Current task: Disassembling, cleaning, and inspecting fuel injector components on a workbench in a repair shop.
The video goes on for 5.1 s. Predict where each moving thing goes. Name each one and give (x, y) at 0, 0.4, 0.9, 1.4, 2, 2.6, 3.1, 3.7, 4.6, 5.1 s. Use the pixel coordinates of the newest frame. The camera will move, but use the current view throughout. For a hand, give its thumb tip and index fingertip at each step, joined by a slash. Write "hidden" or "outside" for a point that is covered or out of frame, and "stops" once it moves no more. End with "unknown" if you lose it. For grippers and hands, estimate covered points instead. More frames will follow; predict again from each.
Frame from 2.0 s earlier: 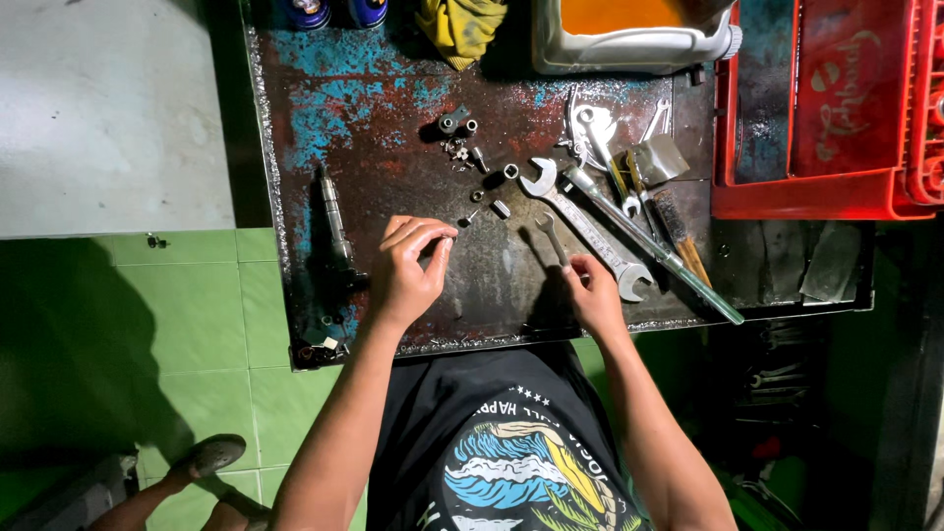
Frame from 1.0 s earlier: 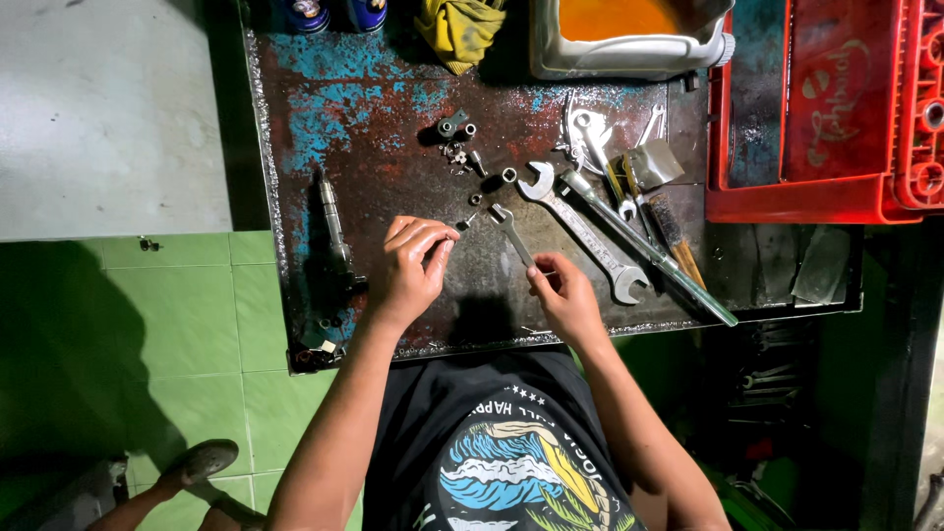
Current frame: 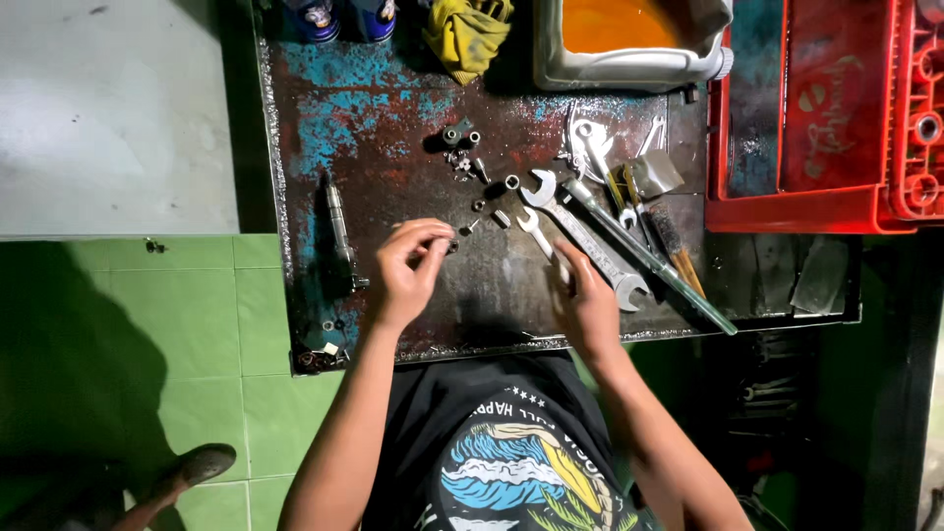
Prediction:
small combination wrench: (546, 246) (586, 282) stops
small cylindrical injector nozzle: hidden hidden hidden (453, 244) (441, 240) (467, 216) (767, 110) outside outside outside
dark metal injector body: hidden (433, 246) (461, 238) (427, 190) (414, 198) stops
thin steel rod: hidden hidden hidden (460, 235) (453, 223) hidden hidden hidden hidden outside
left hand: (446, 238)/(454, 239) (416, 265)/(415, 244) (415, 259)/(410, 238) (464, 246)/(455, 238) (444, 238)/(442, 235) (467, 223)/(468, 200) (815, 107)/(822, 79) outside outside outside
right hand: (555, 280)/(555, 242) (561, 288)/(564, 265) (477, 229)/(482, 218) (421, 201)/(422, 183) (472, 227)/(472, 224) (463, 245)/(457, 227) (704, 135)/(716, 134) (885, 19)/(877, 9) unknown

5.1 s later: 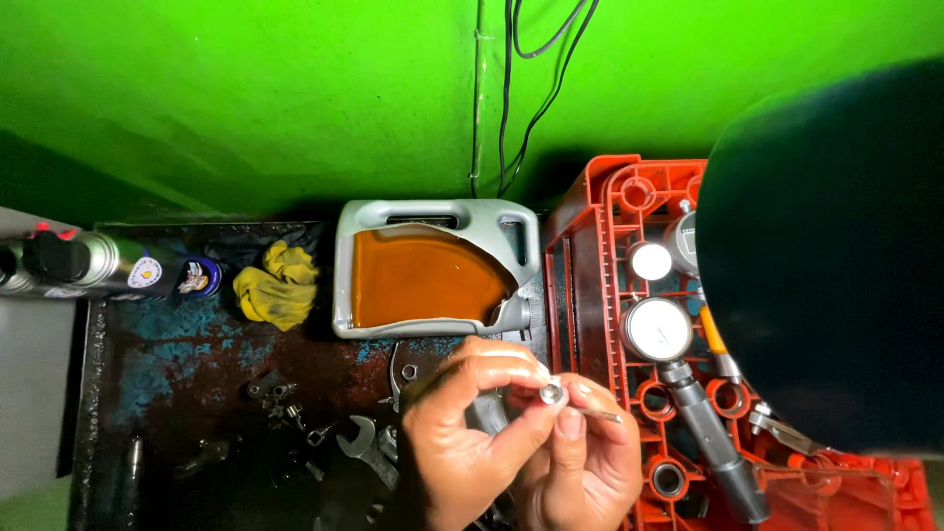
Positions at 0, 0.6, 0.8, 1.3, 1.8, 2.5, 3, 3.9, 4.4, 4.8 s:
small cylindrical injector nozzle: (550, 394) (539, 415) (525, 432) (307, 511) outside outside outside (432, 437) (488, 413) (468, 426)
spray can with red straw: (32, 274) (32, 274) (32, 274) (32, 274) (32, 274) (19, 270) (4, 364) (54, 358) stops
thin steel rod: (599, 413) (595, 429) (581, 445) (369, 512) outside stops
left hand: (557, 385)/(541, 385) (546, 409)/(522, 407) (530, 427)/(503, 427) (311, 512)/(288, 502) outside outside outside (429, 437)/(393, 405) (480, 416)/(457, 383) (458, 430)/(430, 397)
right hand: (569, 414)/(575, 397) (565, 433)/(572, 414) (548, 448)/(557, 426) (376, 495)/(374, 481) (198, 484)/(194, 490) (5, 282)/outside (5, 382)/outside (424, 451)/(442, 421) (476, 426)/(497, 399) (460, 437)/(477, 409)

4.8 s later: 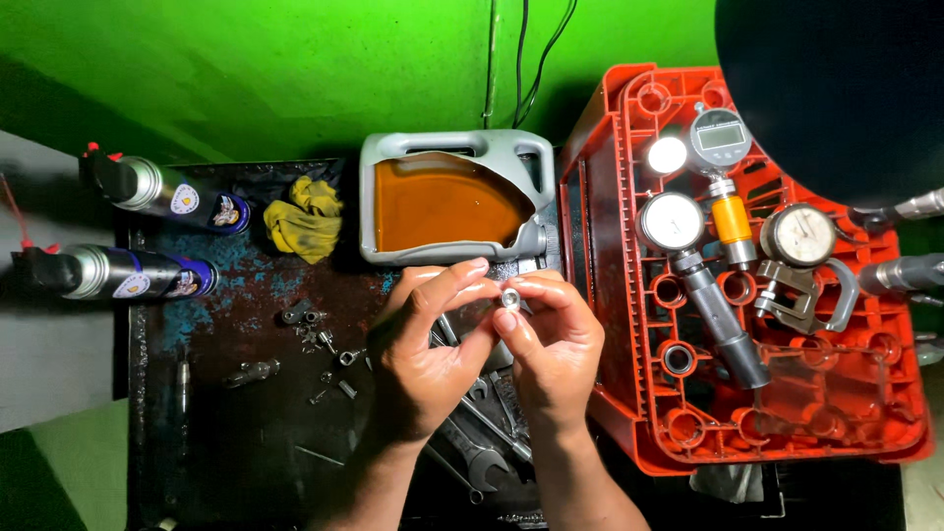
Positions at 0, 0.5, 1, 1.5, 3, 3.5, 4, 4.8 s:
small cylindrical injector nozzle: (510, 299) (503, 312) (520, 318) (549, 323) (546, 333) stops
left hand: (501, 303)/(480, 264) (494, 314)/(473, 283) (512, 316)/(489, 285) (550, 325)/(512, 294) (553, 326)/(512, 303) (547, 333)/(509, 307) (547, 334)/(513, 310) (550, 333)/(515, 312)
right hand: (502, 314)/(516, 291) (499, 327)/(506, 304) (517, 339)/(520, 308) (544, 340)/(542, 305) (544, 352)/(539, 316) (548, 351)/(534, 316) (550, 358)/(533, 319) (546, 353)/(537, 323)

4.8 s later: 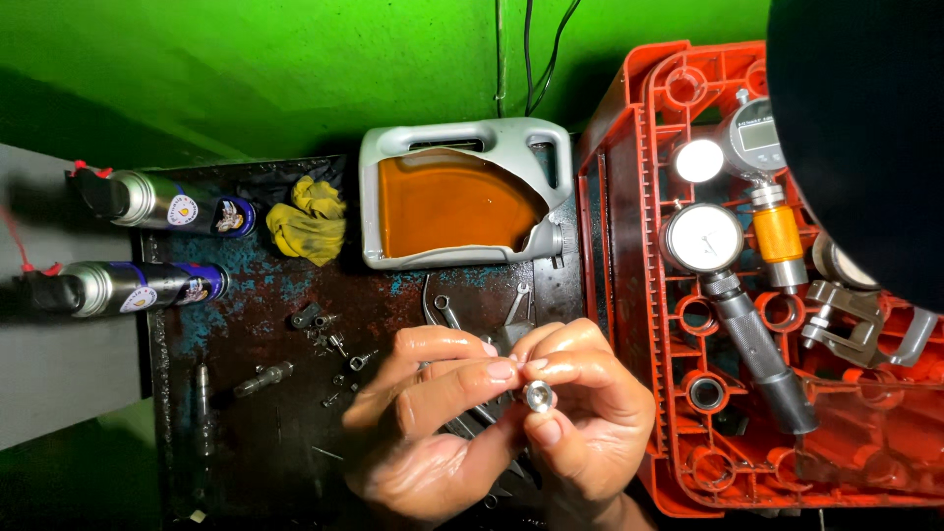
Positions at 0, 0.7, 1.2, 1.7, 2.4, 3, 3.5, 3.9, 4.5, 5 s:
small cylindrical injector nozzle: (538, 395) (269, 479) outside (215, 530) (254, 497) (280, 483) (375, 446) (451, 379) (475, 342) (491, 322)
thin wire pick with loop: hidden hidden hidden hidden (395, 505) (395, 491) (413, 453) (492, 396) (532, 363) (546, 331)
left hand: (545, 389)/(501, 372) (286, 483)/(263, 472) outside outside/(209, 523) (265, 503)/(251, 492) (293, 491)/(283, 477) (383, 454)/(376, 437) (465, 389)/(454, 365) (492, 353)/(471, 326) (511, 329)/(489, 310)
right hand: (539, 416)/(531, 374) (480, 461)/(488, 453) (372, 494)/(375, 478) (416, 507)/(418, 493) (417, 513)/(418, 504) (410, 502)/(411, 489) (404, 464)/(413, 447) (482, 399)/(487, 388) (522, 364)/(540, 361) (560, 329)/(573, 310)

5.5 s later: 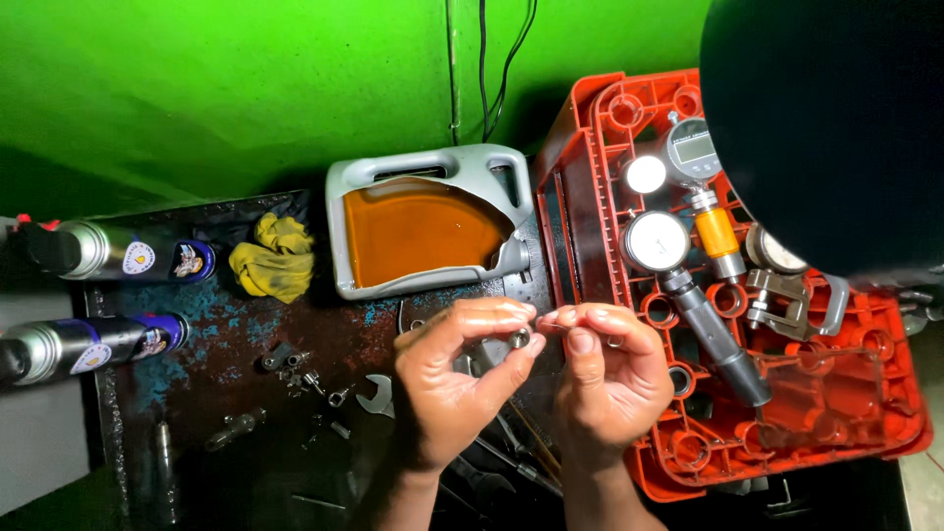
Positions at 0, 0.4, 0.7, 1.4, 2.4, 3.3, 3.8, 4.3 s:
small cylindrical injector nozzle: (521, 338) (549, 315) (548, 313) (552, 310) (588, 277) (585, 281) (590, 281) (592, 286)
thin wire pick with loop: (568, 327) (597, 325) (593, 316) (611, 311) (630, 292) (621, 299) (625, 300) (628, 304)
left hand: (540, 341)/(522, 325) (576, 325)/(549, 302) (569, 321)/(557, 293) (571, 321)/(559, 296) (604, 286)/(586, 272) (600, 286)/(584, 276) (605, 289)/(589, 274) (609, 291)/(591, 277)
right hand: (580, 333)/(593, 324) (601, 325)/(615, 321) (596, 317)/(613, 314) (620, 311)/(634, 295) (632, 292)/(646, 285) (626, 294)/(634, 292) (629, 300)/(637, 298) (635, 303)/(644, 301)

